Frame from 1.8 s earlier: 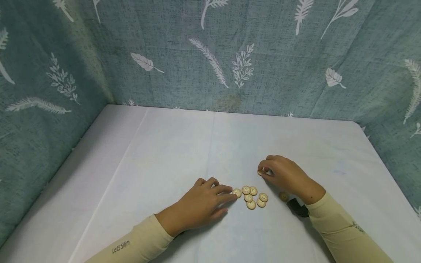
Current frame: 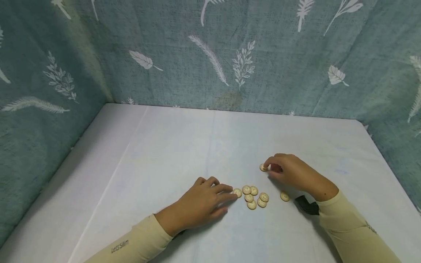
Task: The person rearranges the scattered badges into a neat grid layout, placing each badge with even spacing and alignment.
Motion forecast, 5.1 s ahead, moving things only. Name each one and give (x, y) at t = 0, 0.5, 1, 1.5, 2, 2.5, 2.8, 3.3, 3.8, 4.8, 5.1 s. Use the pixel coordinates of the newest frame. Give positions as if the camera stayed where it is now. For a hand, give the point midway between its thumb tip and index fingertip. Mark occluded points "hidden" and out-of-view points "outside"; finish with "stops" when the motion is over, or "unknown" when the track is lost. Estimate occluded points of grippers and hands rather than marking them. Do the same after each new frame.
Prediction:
round cream button badge: (285, 197) (285, 197) (284, 196) (284, 195) (281, 186) (278, 178) (277, 176) (273, 171) stops
right hand: (261, 172) (272, 186) (276, 197) (277, 197) (273, 188) (271, 180) (270, 178) (267, 172) stops

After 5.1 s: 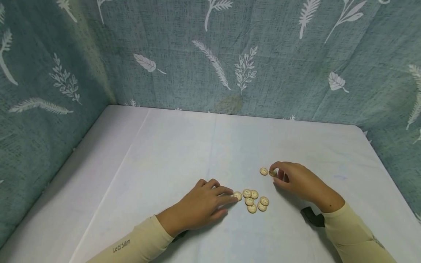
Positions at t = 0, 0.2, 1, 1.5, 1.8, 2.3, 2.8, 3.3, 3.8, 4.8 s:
round cream button badge: (264, 201) (264, 201) (264, 201) (264, 201) (264, 201) (264, 200) (263, 200) (264, 200) (264, 196) (266, 192)
right hand: (266, 175) (265, 179) (262, 198) (261, 201) (260, 201) (260, 200) (258, 200) (258, 201) (259, 197) (259, 193)

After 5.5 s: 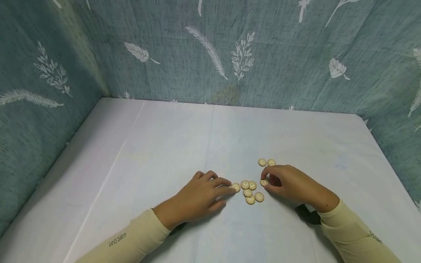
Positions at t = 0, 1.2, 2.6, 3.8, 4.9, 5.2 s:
round cream button badge: (264, 183) (273, 176) (280, 170) (281, 166) stops
right hand: (258, 184) (265, 177) (272, 170) (274, 166) stops

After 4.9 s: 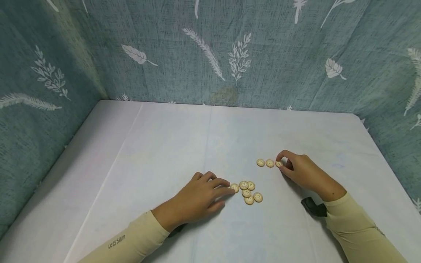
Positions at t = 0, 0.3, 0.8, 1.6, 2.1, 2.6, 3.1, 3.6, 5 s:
right hand: (272, 164) (272, 164) (269, 164) (257, 173) (249, 181) (245, 186) stops

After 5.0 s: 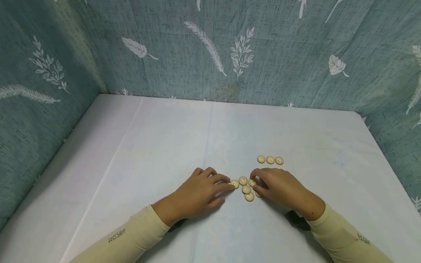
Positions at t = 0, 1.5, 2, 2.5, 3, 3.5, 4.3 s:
round cream button badge: (253, 183) (263, 178) (268, 175) (274, 171) (278, 170) stops
right hand: (247, 183) (259, 180) (264, 176) (268, 171) (272, 171) stops

